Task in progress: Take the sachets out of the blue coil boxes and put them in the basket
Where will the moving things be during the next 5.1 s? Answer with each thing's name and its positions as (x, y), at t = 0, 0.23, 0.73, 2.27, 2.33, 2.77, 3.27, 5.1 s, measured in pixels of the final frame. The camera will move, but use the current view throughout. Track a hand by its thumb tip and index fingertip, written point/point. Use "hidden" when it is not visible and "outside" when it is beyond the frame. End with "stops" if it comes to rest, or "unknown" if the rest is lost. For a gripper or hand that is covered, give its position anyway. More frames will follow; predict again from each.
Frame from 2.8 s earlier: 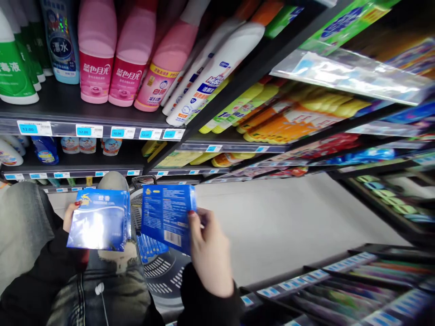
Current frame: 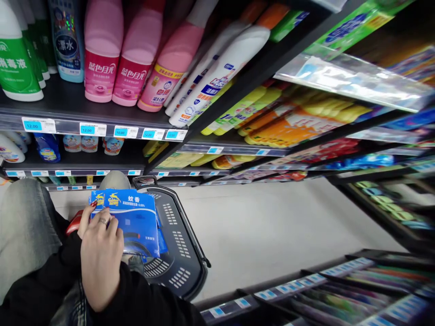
stack of blue mosquito coil boxes: (109, 217) (104, 220) (113, 221) hidden hidden (112, 217) (120, 218) hidden
blue mosquito coil box: (130, 223) (122, 223) (113, 220) hidden hidden hidden hidden hidden
blue mosquito coil box with red badge: hidden hidden hidden (126, 215) (123, 214) (112, 215) (125, 217) hidden
left hand: (98, 209)/(99, 203) (95, 198)/(105, 199) (93, 204)/(99, 203) unknown
right hand: (98, 223)/(94, 207) (137, 214)/(147, 195) (144, 204)/(141, 197) (99, 232)/(96, 215) (114, 223)/(112, 209) (129, 205)/(133, 190) (135, 208)/(138, 200) (155, 216)/(157, 216)

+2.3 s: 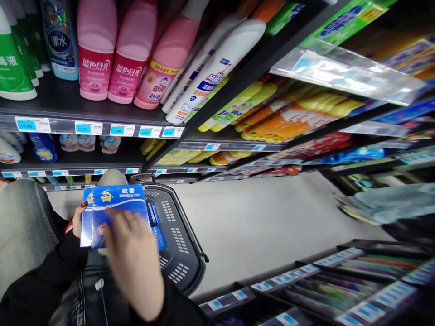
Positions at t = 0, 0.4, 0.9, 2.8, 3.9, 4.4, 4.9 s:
stack of blue mosquito coil boxes: hidden (109, 216) (117, 217) hidden hidden (126, 230) (133, 243)
blue mosquito coil box with red badge: (120, 214) (109, 214) (122, 216) hidden hidden hidden hidden
right hand: (110, 222)/(108, 209) (126, 205)/(130, 189) (132, 207)/(135, 198) (154, 214)/(155, 214) (209, 181)/(203, 172) (129, 244)/(147, 209) (139, 255)/(149, 215)

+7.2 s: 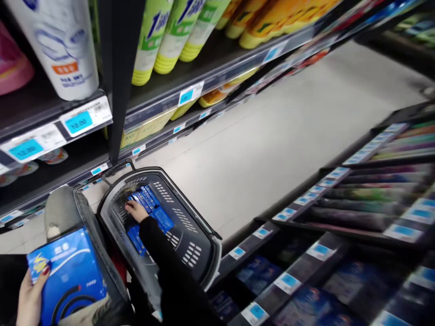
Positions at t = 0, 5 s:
stack of blue mosquito coil boxes: (68, 279) (163, 262)
right hand: (126, 207)/(127, 204) (173, 278)/(170, 235)

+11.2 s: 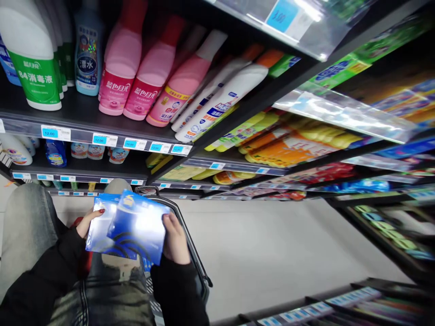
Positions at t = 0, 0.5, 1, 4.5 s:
stack of blue mosquito coil boxes: (105, 225) (105, 233) (106, 223) (121, 228)
left hand: (104, 210)/(107, 204) (92, 211)/(97, 210) (86, 207)/(93, 206) (107, 211)/(112, 207)

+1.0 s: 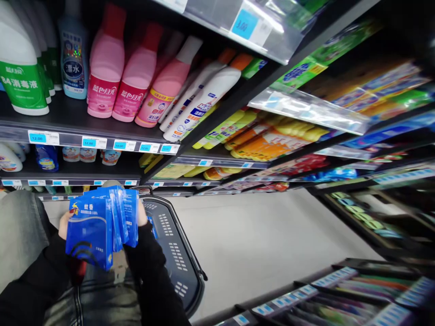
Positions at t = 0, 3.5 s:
stack of blue mosquito coil boxes: (99, 226) (113, 230)
left hand: (78, 211)/(85, 209) (99, 213)/(104, 210)

